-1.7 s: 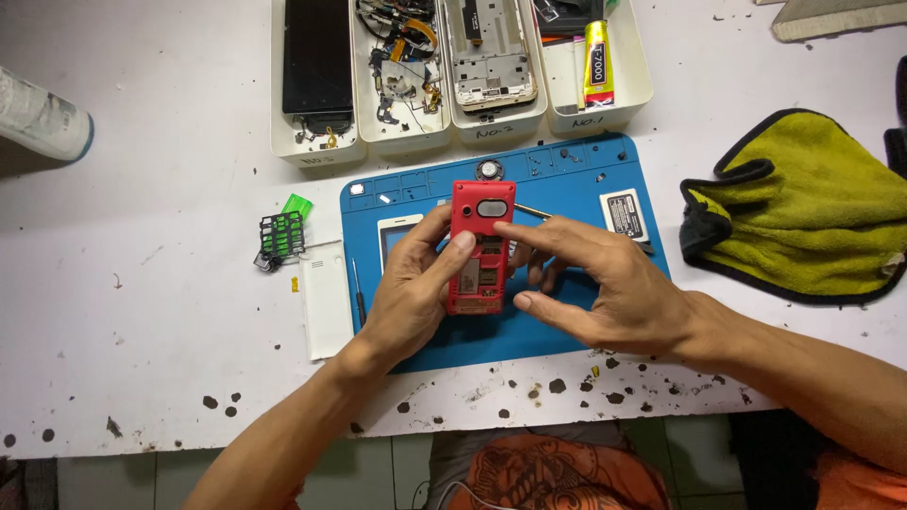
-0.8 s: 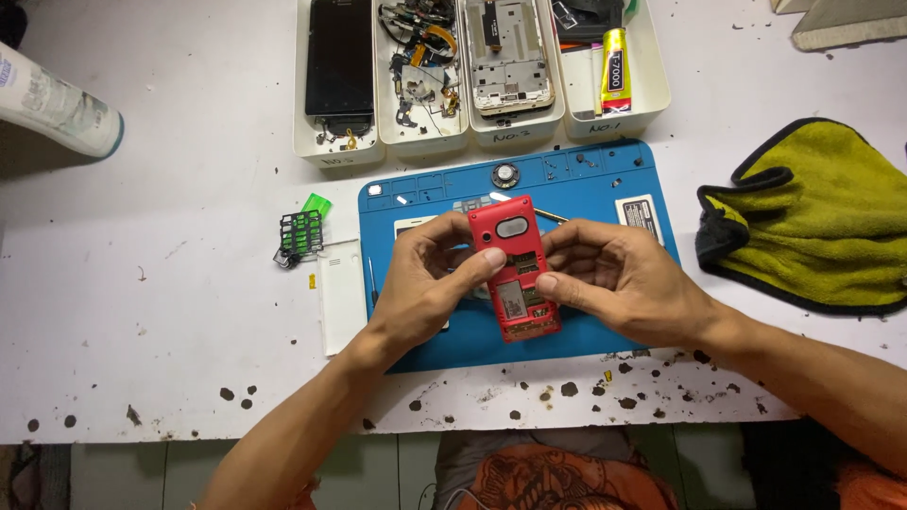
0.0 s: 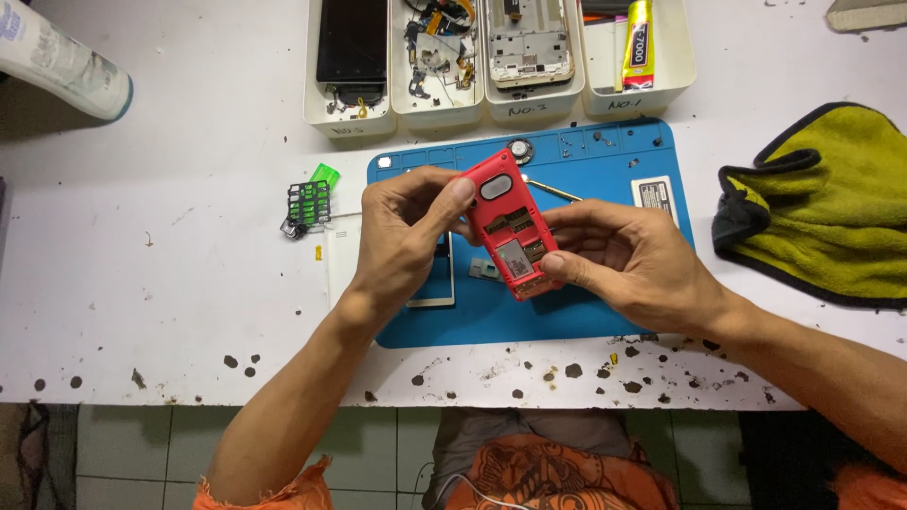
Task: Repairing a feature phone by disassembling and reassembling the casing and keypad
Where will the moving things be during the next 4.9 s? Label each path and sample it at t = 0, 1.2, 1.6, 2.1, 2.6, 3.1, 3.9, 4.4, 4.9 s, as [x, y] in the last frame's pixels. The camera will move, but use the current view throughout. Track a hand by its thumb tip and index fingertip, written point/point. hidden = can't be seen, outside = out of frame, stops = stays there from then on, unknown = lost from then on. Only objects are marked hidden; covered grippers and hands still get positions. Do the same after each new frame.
red feature phone body: [509, 225] [510, 229] [451, 210] [448, 225] [408, 219] [361, 196] [353, 210] [422, 242] [429, 248]
white phone front casing: [429, 254] [429, 254] [429, 254] [429, 254] [429, 254] [429, 254] [434, 250] [517, 251] [531, 254]
left hand: [470, 185]/[487, 183] [486, 201]/[483, 171] [432, 166]/[419, 126] [440, 213]/[428, 149] [397, 195]/[392, 144] [346, 164]/[347, 119] [340, 183]/[339, 141] [416, 216]/[413, 185] [425, 225]/[418, 186]
right hand: [543, 265]/[525, 221] [543, 270]/[523, 266] [595, 201]/[580, 183] [526, 284]/[500, 236] [556, 228]/[540, 179] [503, 281]/[487, 206] [463, 324]/[431, 182] [554, 332]/[523, 173] [566, 339]/[542, 177]

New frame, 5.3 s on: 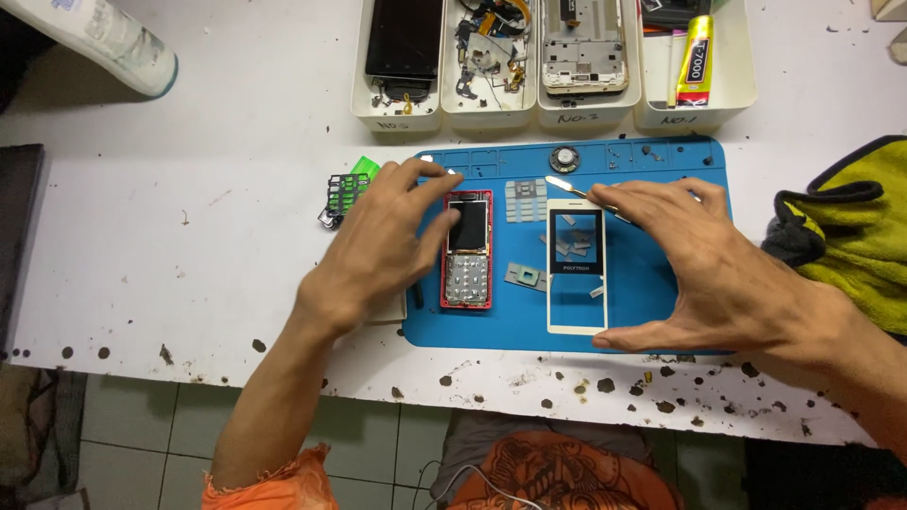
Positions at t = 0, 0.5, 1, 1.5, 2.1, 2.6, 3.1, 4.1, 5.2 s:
white phone front casing: [577, 266] [575, 265] [586, 260] [587, 266] [589, 267] [584, 225] [585, 222] [556, 196] [563, 201]
black keypad grid: [347, 194] [349, 198] [458, 198] [598, 290] [633, 296] [617, 261] [607, 253] [624, 214] [585, 236]
left hand: [458, 217]/[461, 173] [351, 225]/[368, 165] [440, 236]/[434, 158] [568, 324]/[575, 266] [565, 292]/[557, 225] [554, 254]/[551, 190] [560, 254]/[562, 188] [532, 221]/[542, 184] [538, 227]/[547, 195]
right hand: [607, 354]/[593, 189] [601, 354]/[593, 189] [598, 347]/[603, 185] [589, 348]/[600, 193] [587, 349]/[606, 193] [611, 266]/[599, 189] [601, 261]/[589, 227] [630, 234]/[633, 200] [600, 247]/[586, 218]

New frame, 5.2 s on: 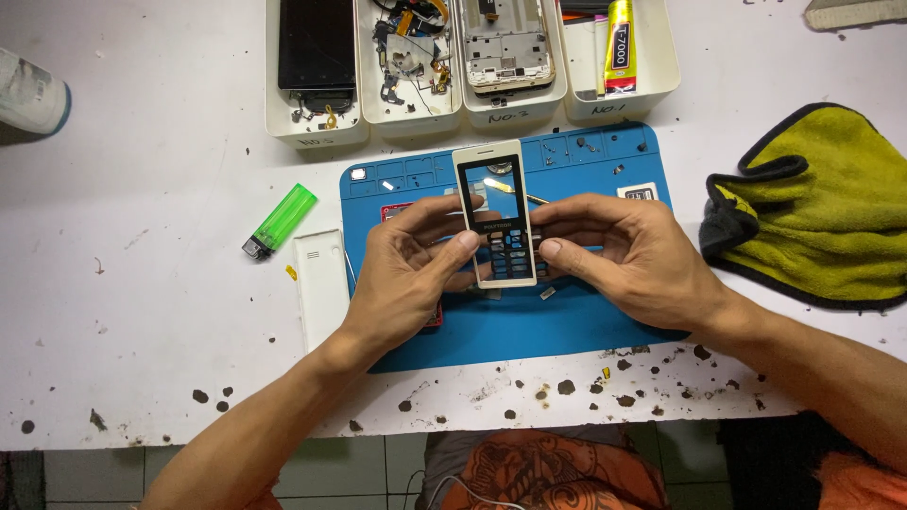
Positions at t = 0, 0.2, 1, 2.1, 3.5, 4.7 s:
white phone front casing: [495, 214] [500, 220] [504, 223] [496, 251] [487, 260] [492, 264]
black keypad grid: [514, 255] [511, 261] [512, 264] [537, 244] [531, 259] [531, 262]
left hand: [477, 240]/[484, 203] [483, 242]/[488, 209] [487, 247]/[491, 214] [490, 273]/[501, 209] [505, 269]/[495, 238] [508, 271]/[478, 240]
right hand: [544, 250]/[528, 222] [540, 264]/[523, 227] [540, 266]/[523, 221] [529, 288]/[528, 259] [538, 301]/[547, 210] [546, 267]/[540, 237]

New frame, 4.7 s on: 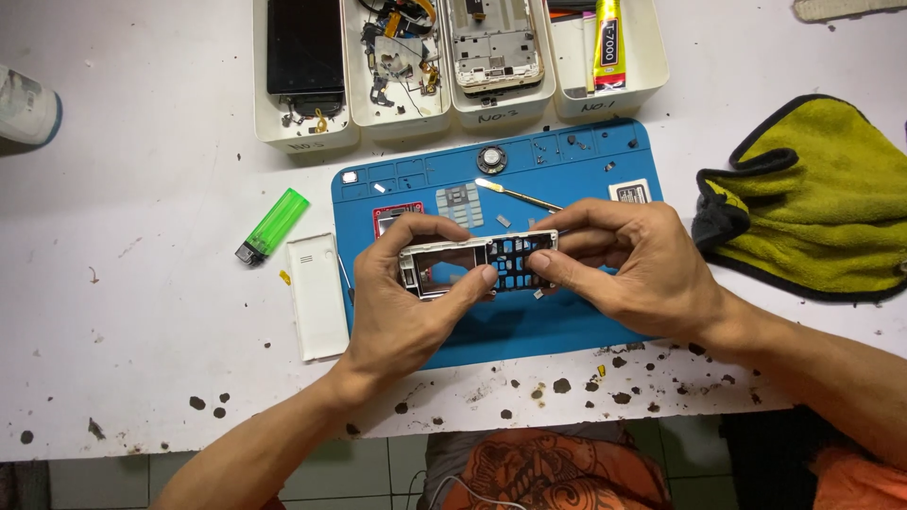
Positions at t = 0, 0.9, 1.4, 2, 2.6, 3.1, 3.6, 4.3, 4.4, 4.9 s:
white phone front casing: [480, 265] [474, 258] [475, 265] [471, 264] [479, 276] [480, 288] [484, 280] stops
black keypad grid: [520, 262] [513, 251] [514, 258] [513, 258] [521, 273] [522, 284] [526, 279] [519, 268] stops
left hand: [496, 272]/[466, 241] [495, 271]/[453, 232] [497, 275]/[451, 235] [478, 262]/[446, 245] [487, 275]/[495, 251] [497, 276]/[492, 257] [497, 287]/[493, 232] [474, 269]/[469, 241] stops
right hand: [535, 267]/[529, 237] [528, 278]/[519, 251] [521, 284]/[510, 275] [530, 279]/[497, 249] [531, 266]/[512, 259] [525, 263]/[511, 279] [534, 265]/[503, 249] [550, 267]/[511, 234] [558, 267]/[514, 239] [557, 277]/[517, 245]

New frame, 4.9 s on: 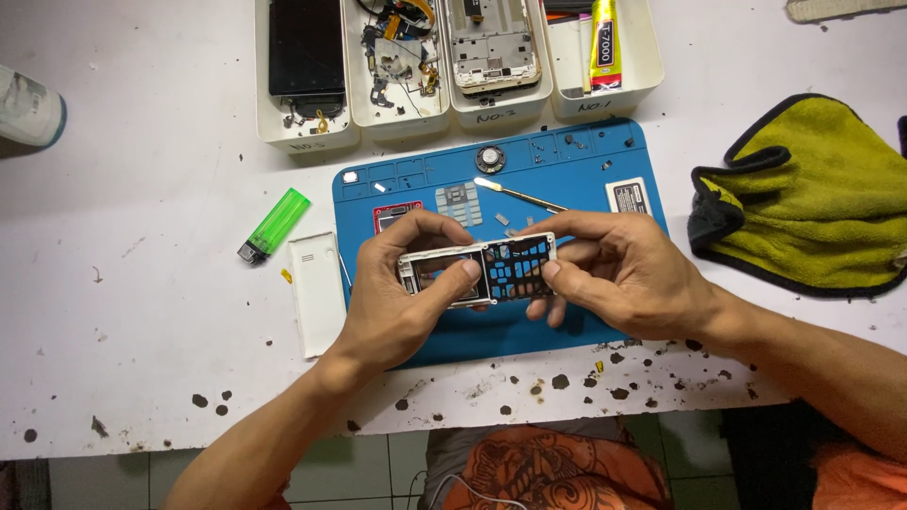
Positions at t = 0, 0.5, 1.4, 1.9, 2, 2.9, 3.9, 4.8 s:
white phone front casing: [479, 273] [485, 282] [492, 290] [496, 289] [496, 290] [507, 296] [503, 291] [496, 280]
black keypad grid: [517, 269] [526, 280] [531, 289] [536, 288] [536, 288] [546, 298] [542, 291] [537, 277]
left hand: [475, 264]/[468, 241] [488, 276]/[483, 251] [494, 277]/[494, 256] [501, 284]/[504, 260] [498, 282]/[501, 258] [510, 288]/[513, 265] [509, 281]/[511, 259] [492, 269]/[496, 253]
right hand: [556, 273]/[517, 242] [545, 253]/[517, 258] [533, 262]/[510, 267] [536, 262]/[508, 253] [525, 272]/[500, 261] [529, 277]/[513, 270] [518, 294]/[506, 268] [509, 320]/[518, 301]

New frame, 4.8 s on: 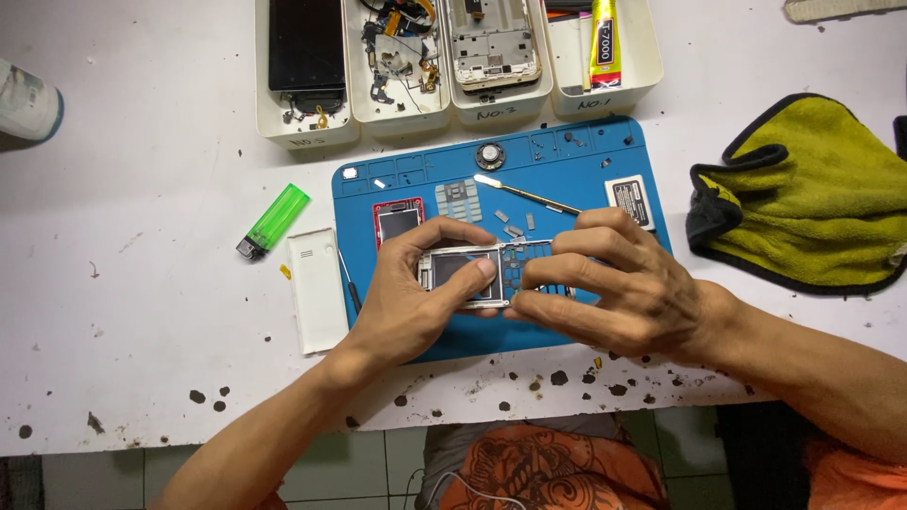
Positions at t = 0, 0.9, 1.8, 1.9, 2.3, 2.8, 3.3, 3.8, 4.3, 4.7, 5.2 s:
white phone front casing: [497, 275] [506, 289] [499, 267] [497, 269] [500, 261] [536, 270] [544, 284] [545, 280] stops
black keypad grid: [539, 272] [535, 252] [488, 242] [487, 243] [488, 240] [499, 265] [511, 284] [508, 278] [508, 278] [512, 276] [513, 268]
left hand: [494, 264]/[497, 249] [496, 272]/[508, 240] [494, 266]/[504, 244] [495, 264]/[506, 245] [495, 265]/[503, 221] [507, 282]/[503, 249] [511, 286]/[514, 257] [508, 280]/[508, 254] [508, 280]/[511, 252] [516, 290]/[515, 249] [512, 283]/[515, 250]
right hand: [511, 315]/[520, 296] [544, 297]/[531, 288] [523, 280]/[509, 255] [520, 280]/[506, 255] [523, 269]/[502, 246] [533, 268]/[524, 244] [536, 277]/[523, 264] [539, 279]/[517, 259] [535, 281]/[517, 255] [534, 271]/[524, 259] [534, 285]/[524, 272]

